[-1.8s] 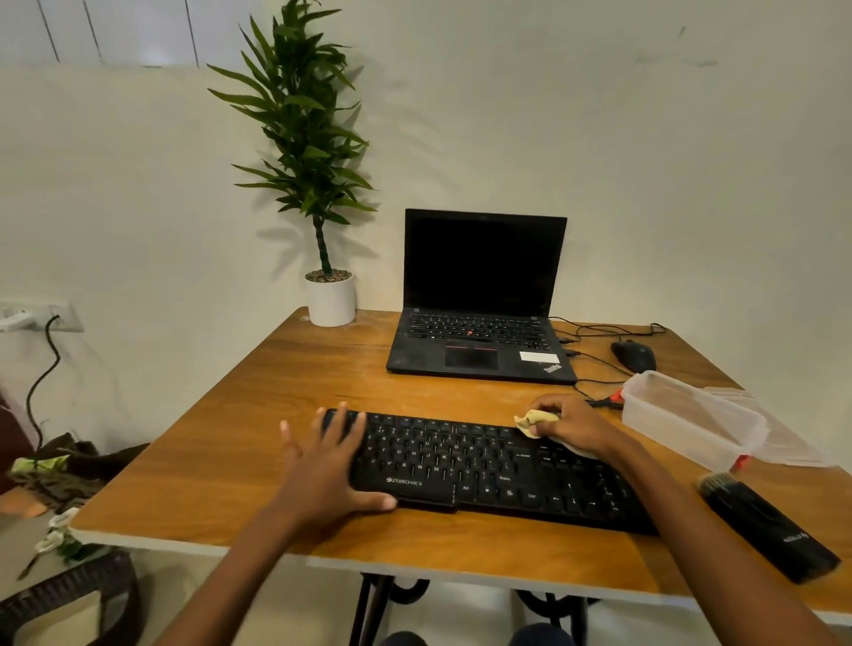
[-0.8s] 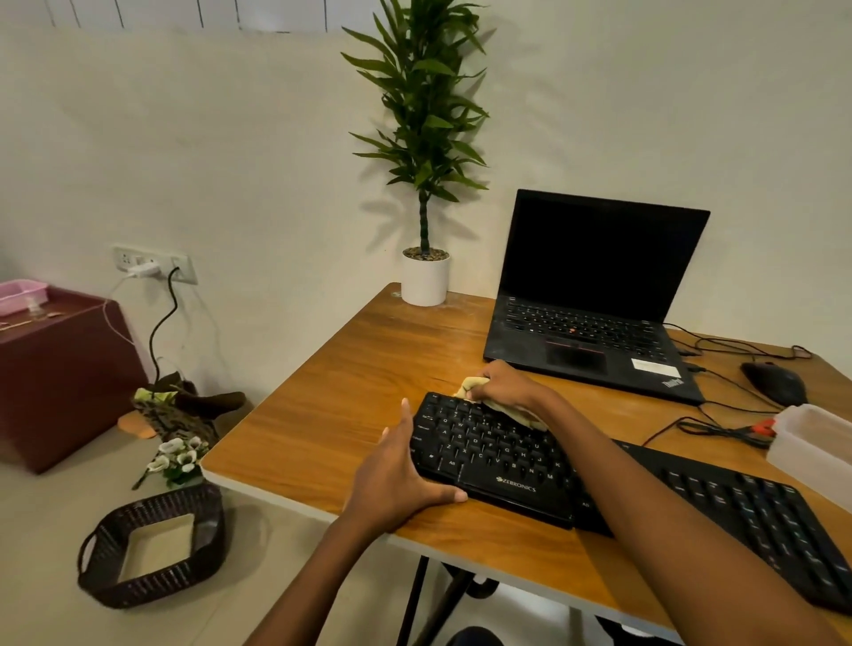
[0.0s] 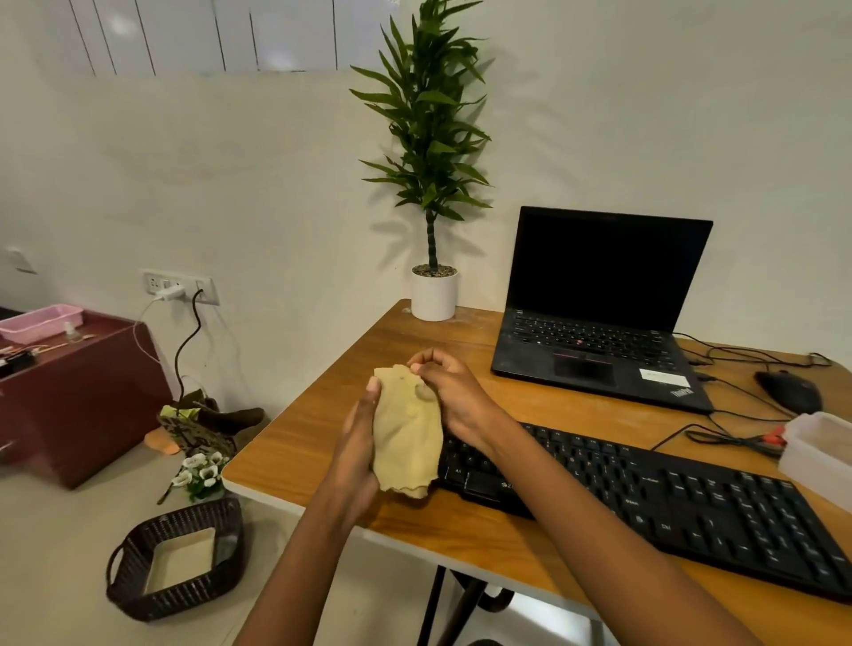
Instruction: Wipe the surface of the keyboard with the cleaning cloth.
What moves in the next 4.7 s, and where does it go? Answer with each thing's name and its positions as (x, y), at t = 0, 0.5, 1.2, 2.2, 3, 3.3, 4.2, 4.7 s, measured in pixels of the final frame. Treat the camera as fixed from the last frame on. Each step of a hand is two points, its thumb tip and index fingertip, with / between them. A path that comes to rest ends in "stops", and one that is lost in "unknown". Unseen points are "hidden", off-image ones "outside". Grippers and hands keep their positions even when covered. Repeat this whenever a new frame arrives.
yellow cleaning cloth: (406, 430) (391, 416) (408, 428) (388, 462) (446, 483) (473, 462) (439, 494) (403, 483)
left hand: (378, 383)/(401, 380) (390, 381)/(375, 374) (419, 407)/(413, 400) (409, 431)/(402, 421) (436, 420)/(451, 430) (411, 375)/(424, 376) (442, 403)/(454, 402) (448, 405)/(457, 403)
right hand: (410, 370)/(408, 369) (475, 485)/(471, 411) (470, 490)/(470, 408) (468, 492)/(471, 407) (449, 467)/(455, 445) (491, 472)/(481, 449) (458, 505)/(457, 497) (429, 483)/(425, 478)

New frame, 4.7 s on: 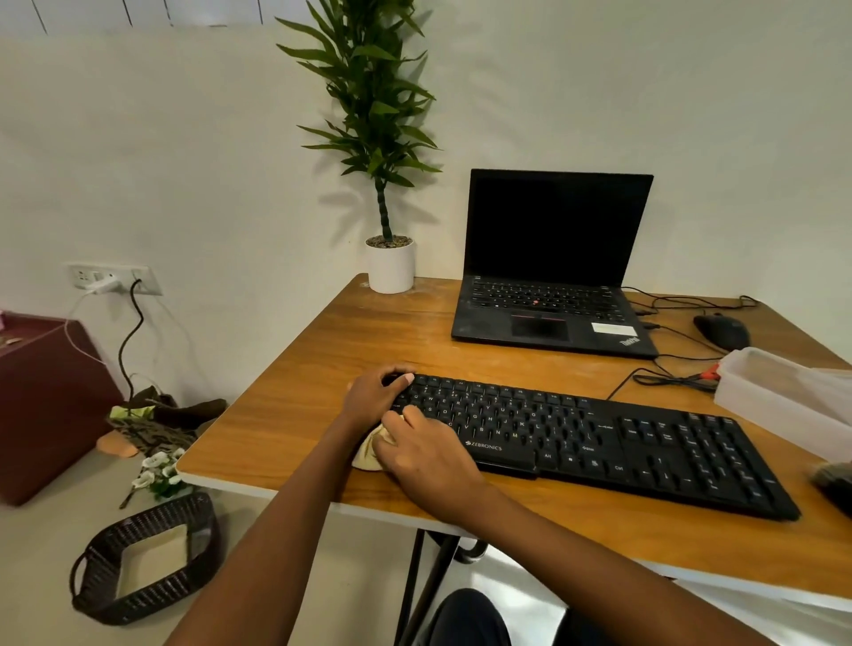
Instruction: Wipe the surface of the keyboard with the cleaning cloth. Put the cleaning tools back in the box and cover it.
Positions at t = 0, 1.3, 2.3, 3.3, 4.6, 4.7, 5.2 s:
yellow cleaning cloth: (369, 453) (566, 475) (773, 509) outside outside stops
black external keyboard: (570, 440) (570, 440) (570, 440) (570, 440) (568, 384) (567, 377) (570, 374)
left hand: (410, 374)/(419, 371) (455, 358)/(454, 363) (540, 405)/(528, 384) (768, 474)/(771, 459) (548, 396)/(525, 361) (547, 390)/(526, 355) (555, 383)/(531, 349)
right hand: (394, 450)/(390, 445) (583, 502)/(572, 467) (811, 565)/(802, 522) outside (627, 416)/(641, 382) (624, 410)/(640, 379) (634, 401)/(643, 373)

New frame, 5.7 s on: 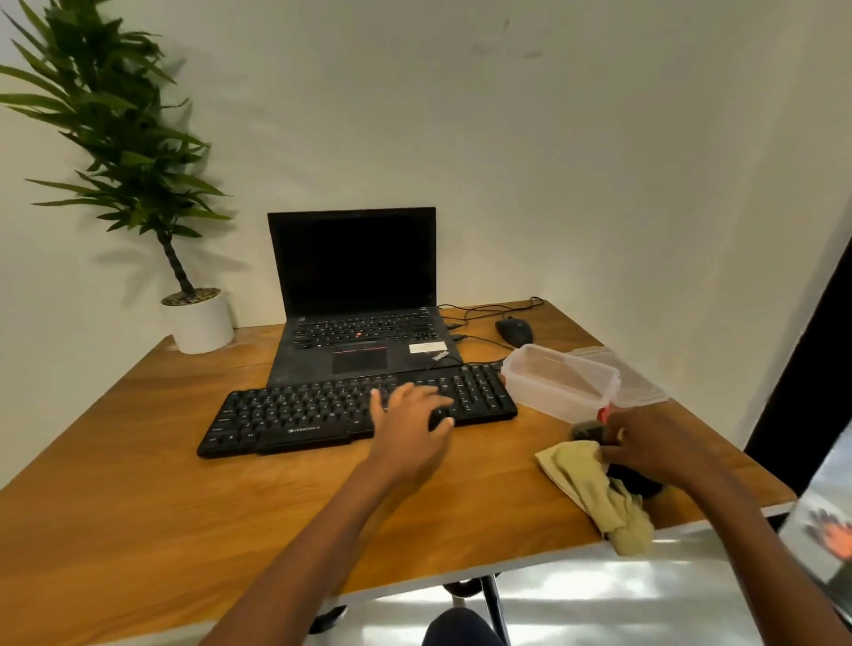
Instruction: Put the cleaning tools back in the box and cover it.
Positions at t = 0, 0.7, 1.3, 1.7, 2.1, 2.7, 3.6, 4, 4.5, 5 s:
yellow cleaning cloth: (596, 489) (601, 464) (570, 346) (587, 382) (587, 382) (587, 382) (587, 382) (587, 382) hidden hidden
black cleaning brush: (628, 473) (628, 473) (628, 473) (628, 473) (603, 449) (575, 384) (554, 372) (569, 375) stops
clear plastic box with red clips: (559, 385) (559, 385) (559, 385) (563, 387) (571, 384) (534, 361) (555, 390) (561, 386) (567, 398) (565, 409)
clear plastic lid: (626, 378) (626, 378) (626, 378) (626, 378) (626, 378) (626, 378) (626, 378) (624, 376) (585, 347) (580, 369)
left hand: (452, 412)/(453, 392) (590, 415)/(591, 416) (541, 343)/(538, 328) (537, 361)/(536, 353) (549, 378)/(557, 371) (568, 370)/(562, 363) (531, 381)/(518, 362) (561, 374)/(520, 356) (559, 403)/(526, 367) (538, 386)/(540, 365)
right hand: (595, 449)/(604, 447) (606, 415)/(607, 436) (596, 361)/(605, 341) (597, 382)/(602, 369) (579, 467)/(600, 417) (545, 413)/(584, 372) (538, 380)/(541, 368) (637, 389)/(666, 403) (601, 369)/(601, 355) (570, 406)/(555, 383)

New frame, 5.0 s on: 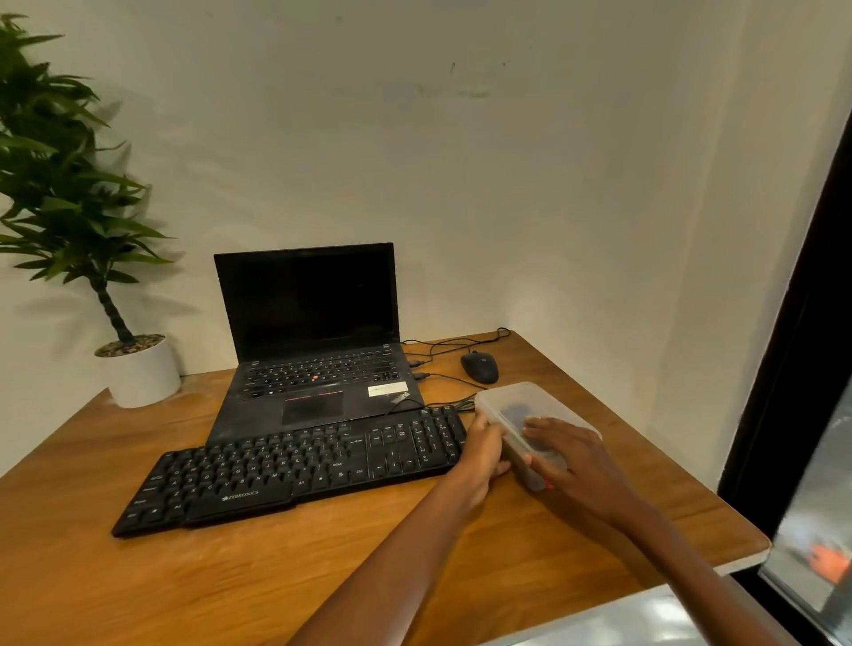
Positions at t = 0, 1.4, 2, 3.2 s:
black cleaning brush: (522, 420) (522, 420) (522, 420) (549, 394)
clear plastic box with red clips: (530, 453) (539, 449) (535, 444) (551, 411)
clear plastic lid: (535, 417) (543, 443) (552, 404) (558, 389)
left hand: (500, 429)/(503, 406) (556, 457)/(547, 433) (494, 391)/(488, 401) (480, 421)/(486, 413)
right hand: (529, 456)/(518, 427) (574, 470)/(577, 438) (591, 466)/(582, 432) (575, 415)/(587, 407)

